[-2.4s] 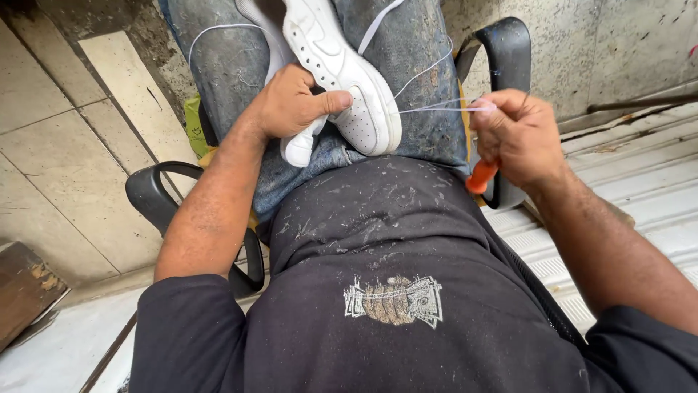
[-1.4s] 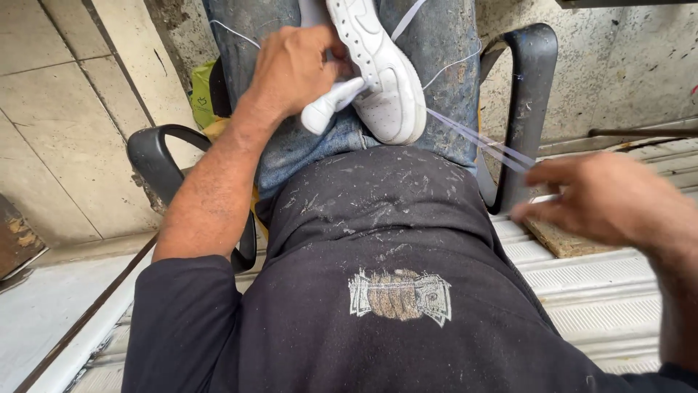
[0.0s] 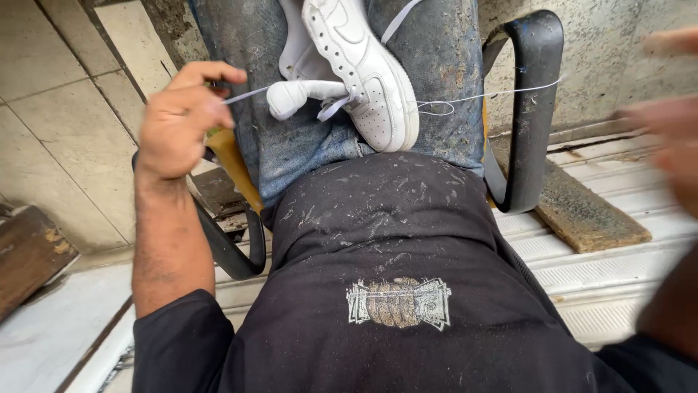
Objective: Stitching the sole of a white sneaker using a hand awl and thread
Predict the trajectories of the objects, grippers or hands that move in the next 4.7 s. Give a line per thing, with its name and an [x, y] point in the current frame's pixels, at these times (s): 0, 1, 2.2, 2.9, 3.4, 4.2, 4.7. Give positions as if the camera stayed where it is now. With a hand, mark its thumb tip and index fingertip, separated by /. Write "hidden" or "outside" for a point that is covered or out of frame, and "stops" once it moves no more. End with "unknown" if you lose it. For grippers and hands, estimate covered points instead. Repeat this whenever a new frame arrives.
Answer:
white sneaker: [358, 68] [350, 70] [371, 77] [374, 79] [363, 83] [361, 79] [359, 78]
orange-handled awl: hidden [434, 145] [496, 178] [502, 165] [496, 148] [469, 154] [458, 151]
white thread: [480, 96] [206, 92] [486, 110] stops
left hand: [225, 104]/[230, 129] [106, 31]/[117, 63] [362, 101]/[377, 101] [359, 106]/[360, 113] [378, 145]/[396, 142] [383, 148]/[400, 147] [386, 138]/[404, 137]
right hand: [652, 153]/[632, 117] [396, 146]/[425, 138] [500, 197]/[491, 160] [508, 184]/[494, 151] [508, 160]/[487, 136] [475, 173]/[460, 142] [470, 175]/[458, 142]

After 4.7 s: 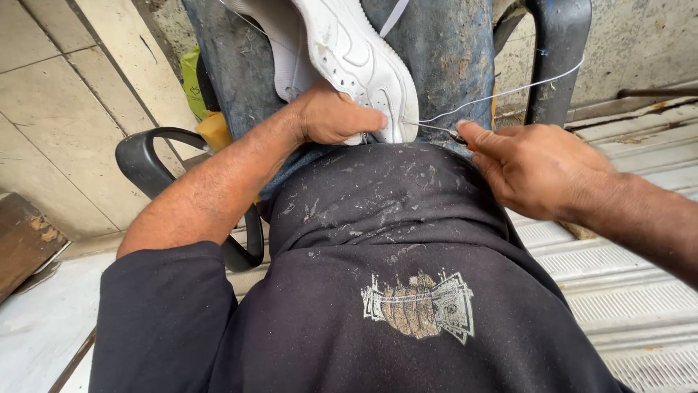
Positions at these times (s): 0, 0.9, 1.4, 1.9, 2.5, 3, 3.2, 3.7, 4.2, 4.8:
white sneaker: [354, 55] [351, 52] [347, 48] outside outside outside outside outside outside outside
orange-handled awl: [464, 138] [459, 138] [440, 128] [660, 28] [696, 5] outside outside outside outside [659, 28]
white thread: [496, 95] [496, 95] [496, 95] [496, 95] [496, 95] outside outside outside stops
left hand: [385, 122]/[404, 121] [382, 117]/[402, 117] [387, 122]/[406, 126] [398, 21]/[424, 40] outside/[441, 10] outside/[240, 5] outside [395, 42]/[330, 40] [376, 5]/[411, 16] [400, 47]/[437, 16]
right hand: [475, 163]/[462, 126] [464, 160]/[454, 125] [442, 146]/[441, 131] [484, 26]/[503, 39] [477, 1]/[483, 5] outside outside [434, 42]/[430, 39] [474, 15]/[493, 27] [485, 5]/[483, 42]

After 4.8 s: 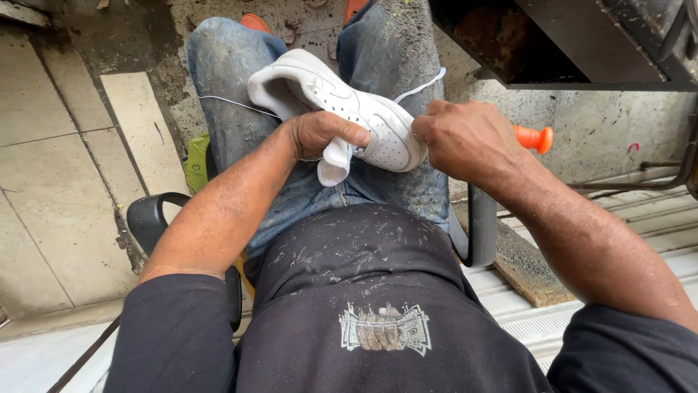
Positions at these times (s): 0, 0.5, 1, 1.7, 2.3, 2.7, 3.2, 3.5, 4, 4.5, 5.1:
orange-handled awl: [526, 138] [530, 106] [530, 103] [470, 83] [536, 120] [525, 147] [560, 124] [541, 141] [513, 165] [417, 184] [417, 184]
white thread: [234, 103] [255, 111] [245, 108] [237, 92] [237, 92] [237, 92] [237, 92] [237, 92] [457, 145] [445, 129] [438, 128]
left hand: [373, 140]/[397, 124] [235, 114]/[231, 118] [178, 80]/[180, 95] [343, 168]/[326, 119] [369, 131]/[403, 127] [384, 144]/[406, 128] [373, 95]/[376, 108] [378, 96]/[375, 107] [368, 90]/[362, 100] [366, 94]/[362, 104] [364, 95]/[355, 106]
right hand: [427, 119]/[430, 141] [427, 116]/[423, 120] [434, 110]/[425, 119] [357, 151]/[370, 143] [448, 129]/[431, 136] [427, 119]/[437, 140] [426, 135]/[469, 130] [428, 136]/[471, 162] [528, 170]/[522, 163] [458, 148]/[463, 158] [464, 136]/[464, 134]

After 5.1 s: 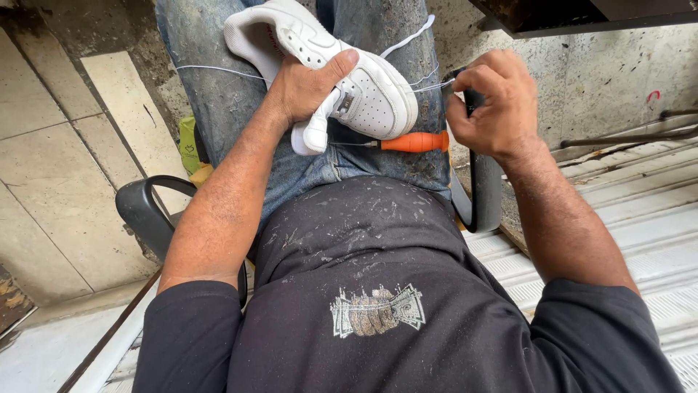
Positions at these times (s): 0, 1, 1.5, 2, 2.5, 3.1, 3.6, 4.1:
white sneaker: [333, 66] [333, 68] [342, 87] [335, 91] [338, 88] [338, 82] [342, 88] [352, 91]
orange-handled awl: [406, 142] [406, 142] [406, 142] [406, 142] [406, 142] [406, 142] [416, 146] [516, 189]
white thread: [432, 87] [461, 129] [458, 60] [417, 90] [471, 91] [169, 130] [455, 106] [455, 106]
left hand: [350, 57]/[342, 70] [356, 64]/[346, 59] [352, 77]/[341, 83] [318, 110]/[325, 101] [94, 111]/[89, 108] [22, 139]/[10, 148] [191, 73]/[219, 64] [334, 76]/[361, 88]
right hand: [461, 94]/[461, 93] [514, 207]/[514, 177] [499, 34]/outside [432, 115]/[434, 67] [614, 92]/[637, 32] [388, 136]/[424, 105] [405, 176]/[416, 155] [527, 209]/[509, 197]

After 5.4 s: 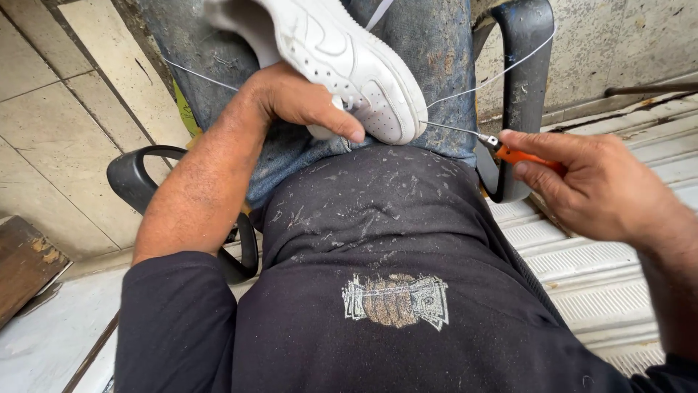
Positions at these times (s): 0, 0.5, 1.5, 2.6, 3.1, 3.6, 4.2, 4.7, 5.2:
white sneaker: [333, 60] [323, 75] [318, 80] [314, 79] [310, 71] [310, 62] outside outside outside
orange-handled awl: [515, 155] [504, 143] [465, 154] [447, 155] [459, 157] [436, 141] outside outside outside
white thread: [491, 80] [491, 80] [491, 80] [491, 80] [491, 80] [491, 80] [491, 80] [491, 80] outside
left hand: [360, 137]/[365, 129] [359, 160]/[398, 139] [378, 149]/[351, 154] [375, 142]/[388, 142] [373, 139]/[382, 137] [370, 155]/[376, 135] [392, 14]/[401, 16] outside/[322, 2] [303, 4]/outside
right hand: [520, 170]/[506, 139] [513, 155]/[494, 128] [476, 164]/[461, 138] [459, 172]/[450, 145] [456, 166]/[451, 145] [442, 151]/[453, 140] outside outside outside

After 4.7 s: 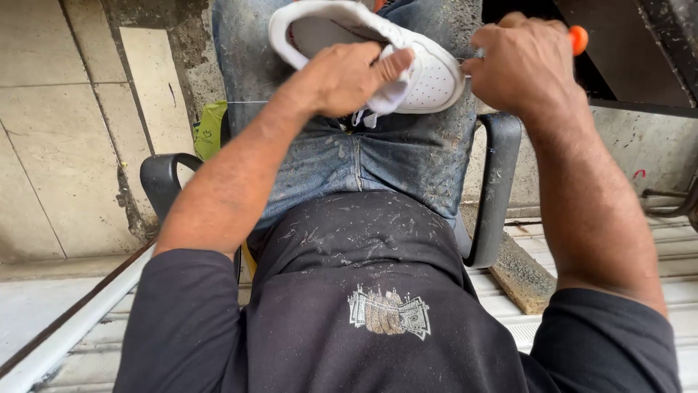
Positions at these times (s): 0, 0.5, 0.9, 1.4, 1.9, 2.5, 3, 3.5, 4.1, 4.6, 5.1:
white sneaker: [371, 52] [386, 58] [371, 59] [376, 55] [371, 78] [368, 80] [370, 81] [374, 64] [379, 67] [382, 69] [377, 68]
orange-handled awl: [569, 40] [521, 47] [521, 47] [521, 47] [599, 91] [573, 129] [576, 111] [618, 84] [611, 123] [497, 163] [428, 187]
white thread: [245, 102] [374, 62] [283, 35] [263, 53] [263, 53] [263, 53] [263, 53] [263, 53] [263, 53] [503, 98] [519, 89]
left hand: [406, 55]/[380, 90] [370, 88]/[385, 57] [206, 14]/[190, 24] [398, 97]/[373, 67] [392, 66]/[414, 104] [410, 117]/[436, 101] [404, 66]/[413, 84] [414, 60]/[403, 75] [412, 64]/[394, 71] [410, 62]/[399, 70] [348, 72]/[371, 70]
right hand: [467, 66]/[477, 58] [432, 79]/[437, 62] [432, 85]/[442, 73] [418, 102]/[431, 94] [482, 96]/[471, 102] [474, 102]/[482, 114] [458, 115]/[470, 110] [453, 104]/[520, 87] [511, 100]/[502, 99] [490, 178]/[484, 168] [500, 107]/[525, 96]

